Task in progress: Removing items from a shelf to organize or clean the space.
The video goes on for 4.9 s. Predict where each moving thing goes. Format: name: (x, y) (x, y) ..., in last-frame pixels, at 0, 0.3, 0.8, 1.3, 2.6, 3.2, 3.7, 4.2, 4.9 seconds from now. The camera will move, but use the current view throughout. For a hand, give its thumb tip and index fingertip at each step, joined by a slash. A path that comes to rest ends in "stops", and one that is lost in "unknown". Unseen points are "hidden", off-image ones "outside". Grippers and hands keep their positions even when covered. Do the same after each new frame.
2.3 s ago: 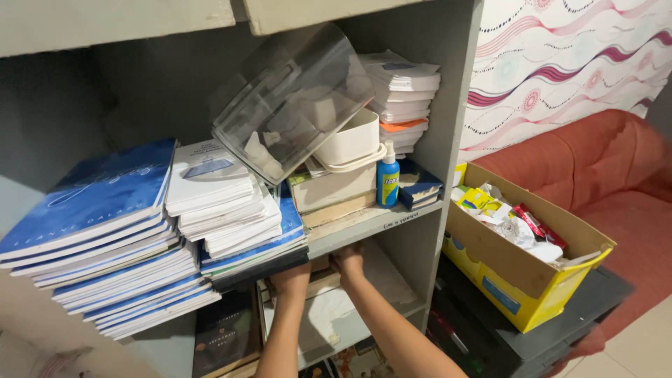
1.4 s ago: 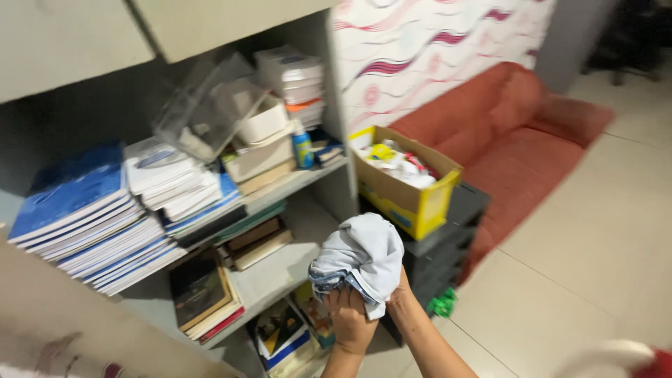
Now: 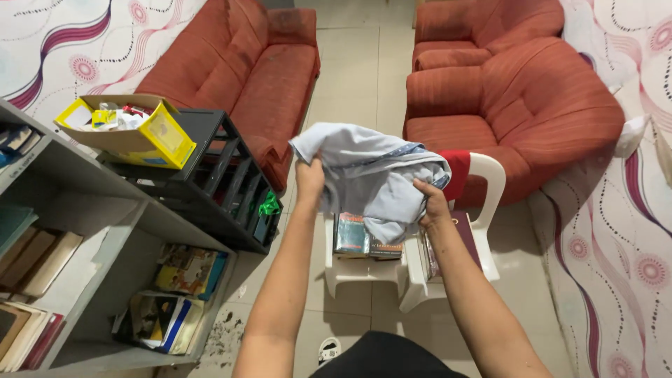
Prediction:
light blue cloth: (373, 178) (362, 181) (382, 211) (383, 216) (408, 190) (394, 180) (379, 176) (377, 195) (372, 195)
left hand: (318, 152)/(319, 152) (305, 142)/(311, 139) (333, 184)/(337, 188) (362, 241)/(353, 199) (381, 156)/(396, 153) (357, 169)/(379, 164) (360, 177)/(351, 175) (356, 208)/(365, 201) (365, 213)/(364, 202)
right hand: (415, 181)/(409, 173) (413, 186)/(406, 180) (420, 190)/(409, 186) (419, 191)/(407, 188) (416, 172)/(405, 160) (423, 171)/(406, 166) (416, 162)/(399, 170) (388, 194)/(385, 193) (380, 200)/(385, 204)

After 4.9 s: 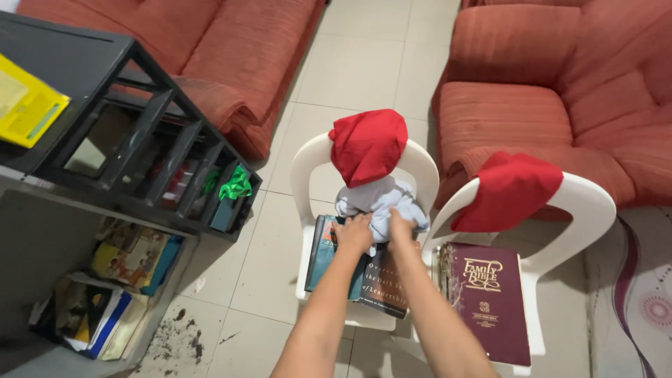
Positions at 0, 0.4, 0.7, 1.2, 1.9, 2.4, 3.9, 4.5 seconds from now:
left hand: (367, 231)/(369, 213) (344, 240)/(344, 219) (244, 241)/(215, 219) outside outside outside outside outside
right hand: (392, 210)/(398, 214) (362, 232)/(368, 219) (274, 264)/(274, 218) (71, 329)/(47, 261) outside outside outside outside

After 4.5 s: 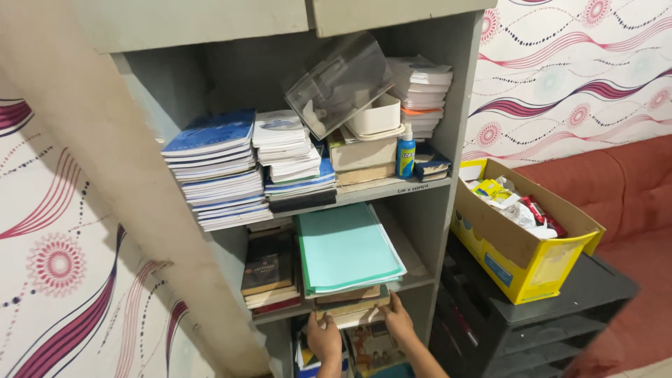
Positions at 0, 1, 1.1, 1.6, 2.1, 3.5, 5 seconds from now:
stack of teal folders: (346, 249) (356, 247) (356, 253) (357, 262) (356, 268) outside hidden
book stack topped by Manners & Customs: (352, 306) (370, 304) stops
left hand: (326, 312)/(312, 312) (316, 256)/(315, 267) (327, 261)/(325, 271) (326, 273)/(329, 278) (329, 278)/(330, 281) outside unknown
right hand: (383, 300)/(390, 289) (395, 257)/(396, 266) (389, 260)/(393, 274) (385, 274)/(385, 284) (386, 271)/(390, 276) outside unknown

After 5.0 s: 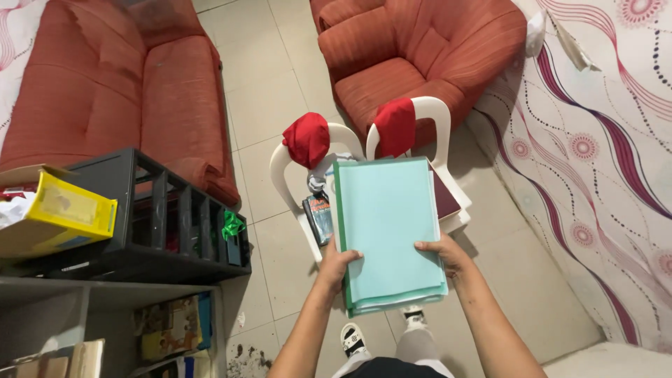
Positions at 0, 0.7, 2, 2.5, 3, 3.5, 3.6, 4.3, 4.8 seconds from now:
stack of teal folders: (390, 233) (468, 186) (436, 171) (424, 163) (424, 163) (424, 163) (424, 163) hidden hidden
left hand: (357, 254)/(351, 228) (431, 218)/(426, 206) (416, 202)/(411, 201) (408, 194)/(381, 193) (347, 221)/(320, 209) (223, 302)/(180, 310) (193, 317)/(146, 329) (60, 368)/outside outside
right hand: (415, 246)/(411, 223) (481, 211)/(473, 204) (446, 190)/(444, 182) (445, 181)/(460, 160) (379, 201)/(380, 166) (253, 274)/(240, 233) (226, 290)/(211, 248) (79, 348)/(54, 307) (38, 352)/(26, 316)

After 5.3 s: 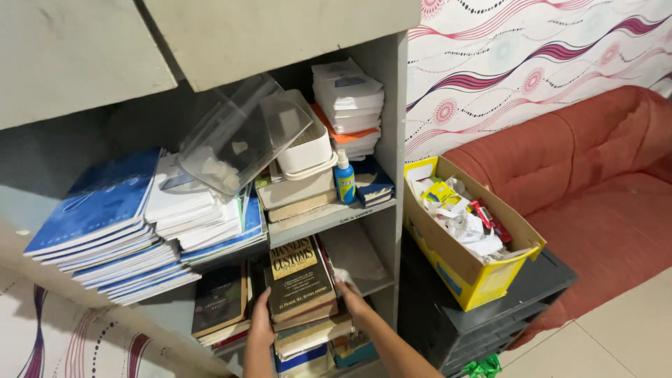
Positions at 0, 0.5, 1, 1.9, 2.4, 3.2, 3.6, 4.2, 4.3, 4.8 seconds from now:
book stack topped by Manners & Customs: (301, 289) (297, 286) (296, 287) (304, 283) (307, 291) (335, 335) outside outside outside outside
left hand: (267, 287)/(275, 293) (261, 291)/(266, 300) (261, 293)/(266, 297) (267, 295)/(279, 302) (271, 289)/(288, 291) (299, 329)/(312, 331) outside outside outside outside
right hand: (337, 278)/(341, 281) (331, 281)/(323, 290) (335, 289)/(324, 294) (339, 289)/(327, 302) (334, 287)/(327, 299) (373, 346)/(361, 360) outside outside outside outside

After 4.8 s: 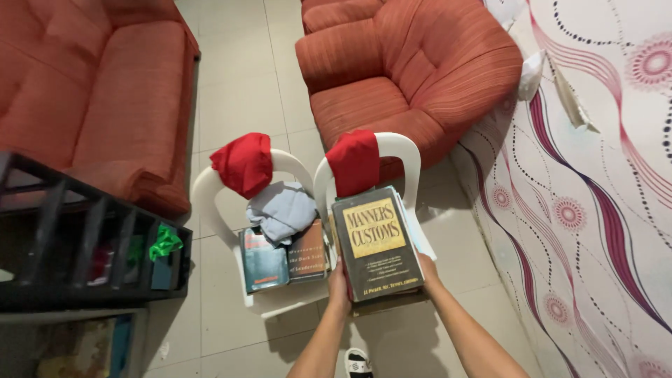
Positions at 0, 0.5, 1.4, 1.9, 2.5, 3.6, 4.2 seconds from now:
book stack topped by Manners & Customs: (379, 248) (389, 230) (394, 234) stops
left hand: (337, 259)/(351, 259) (350, 239)/(362, 243) (383, 242)/(374, 223) (348, 267)/(341, 240) (287, 303)/(265, 266) outside/(177, 375) outside
right hand: (412, 244)/(407, 261) (416, 237)/(410, 240) (399, 215)/(406, 198) (357, 256)/(359, 219) (281, 305)/(275, 257) outside/(190, 359) outside

